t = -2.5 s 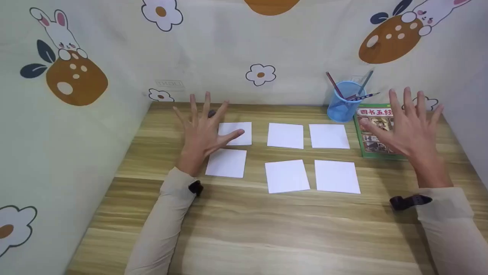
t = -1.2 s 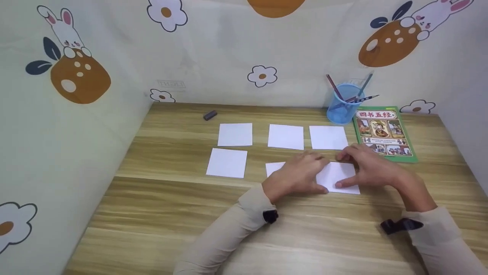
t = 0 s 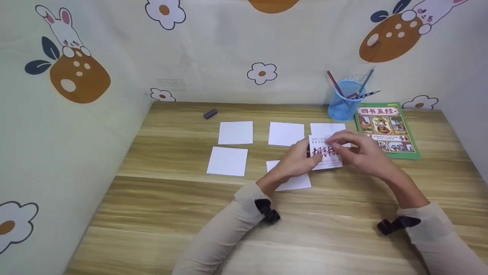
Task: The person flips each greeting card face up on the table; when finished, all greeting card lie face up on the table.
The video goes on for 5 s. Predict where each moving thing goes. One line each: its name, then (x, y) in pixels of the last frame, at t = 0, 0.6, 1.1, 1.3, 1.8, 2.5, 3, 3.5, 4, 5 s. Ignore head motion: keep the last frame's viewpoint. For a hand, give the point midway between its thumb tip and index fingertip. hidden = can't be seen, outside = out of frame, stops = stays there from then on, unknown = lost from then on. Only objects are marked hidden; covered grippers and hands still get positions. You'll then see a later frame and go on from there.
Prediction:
greeting card with red calligraphy 老师您辛苦了: (326, 152) (335, 162) stops
greeting card with red calligraphy 桃李满天下: (288, 175) (288, 175) (289, 174) (290, 174) (287, 169) (287, 170) (289, 157) (284, 144) (286, 153) (286, 164)
left hand: (322, 151) (321, 155) (295, 172) (286, 176) (279, 174) (277, 173) (280, 162) (282, 147) (275, 150) (273, 171)
right hand: (327, 146) (332, 156) (329, 157) (315, 159) (289, 170) (286, 170) (292, 146) (284, 149) (287, 151) (288, 168)

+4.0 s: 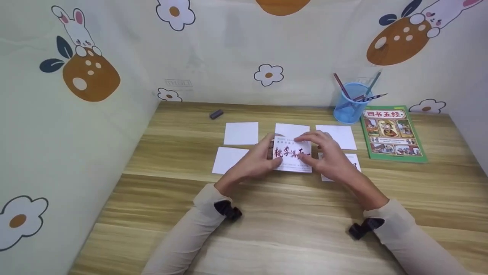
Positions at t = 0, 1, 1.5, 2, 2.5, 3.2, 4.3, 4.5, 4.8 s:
greeting card with red calligraphy 桃李满天下: (292, 154) (291, 165) stops
greeting card with plum blossom branch: (232, 161) (232, 161) (233, 162) (233, 164) (233, 165) (250, 148) (245, 151) (243, 154) (240, 161)
left hand: (281, 151) (278, 172) (240, 163) (236, 163) (238, 160) (246, 137) (237, 151) (234, 155) (231, 160)
right hand: (293, 152) (294, 169) (272, 162) (249, 163) (247, 158) (247, 142) (248, 157) (246, 163) (246, 168)

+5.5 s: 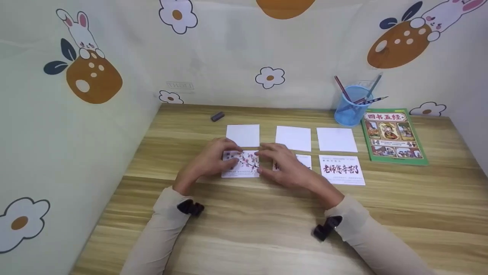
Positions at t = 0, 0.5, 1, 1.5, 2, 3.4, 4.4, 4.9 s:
greeting card with pink carnations: (337, 140) (337, 140) (338, 140) (338, 141) (340, 144) (329, 132) (340, 137) (338, 139)
left hand: (238, 160) (282, 157) (325, 152) (329, 158) (328, 165) (313, 132) (320, 134) (310, 136)
right hand: (255, 164) (324, 145) (339, 145) (339, 145) (339, 145) (328, 140) (344, 136) (338, 144)

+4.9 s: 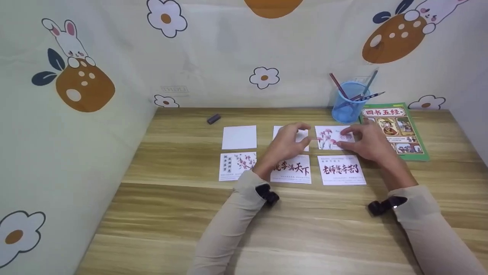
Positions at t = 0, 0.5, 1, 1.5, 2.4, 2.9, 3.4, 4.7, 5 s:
greeting card with sunflowers: (291, 138) (291, 138) (289, 138) (292, 136) (294, 137) (291, 131) (285, 121) (283, 129) (288, 134)
left hand: (307, 135) (275, 137) (276, 142) (279, 142) (280, 153) (282, 148) (287, 137) (268, 129) (273, 136)
right hand: (337, 142) (319, 135) (296, 138) (297, 136) (297, 139) (296, 125) (285, 125) (290, 136) (294, 137)

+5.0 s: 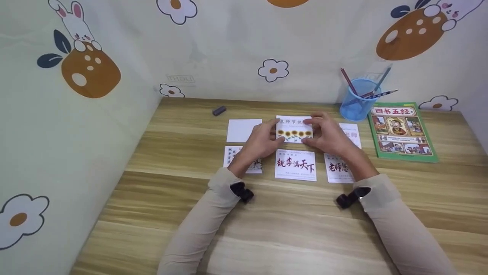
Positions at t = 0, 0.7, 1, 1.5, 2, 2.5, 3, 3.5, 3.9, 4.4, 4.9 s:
greeting card with red calligraphy 师恩难忘: (244, 131) (244, 131) (244, 131) (244, 130) (245, 128) (257, 119) (260, 118) (259, 113) (262, 110) (256, 121) (259, 121)
left hand: (279, 131) (268, 129) (246, 125) (231, 127) (235, 126) (238, 117) (239, 117) (239, 114) stops
right hand: (301, 133) (301, 135) (290, 126) (257, 140) (254, 142) (268, 117) (269, 114) (273, 114) (274, 113) (266, 119) (267, 123)

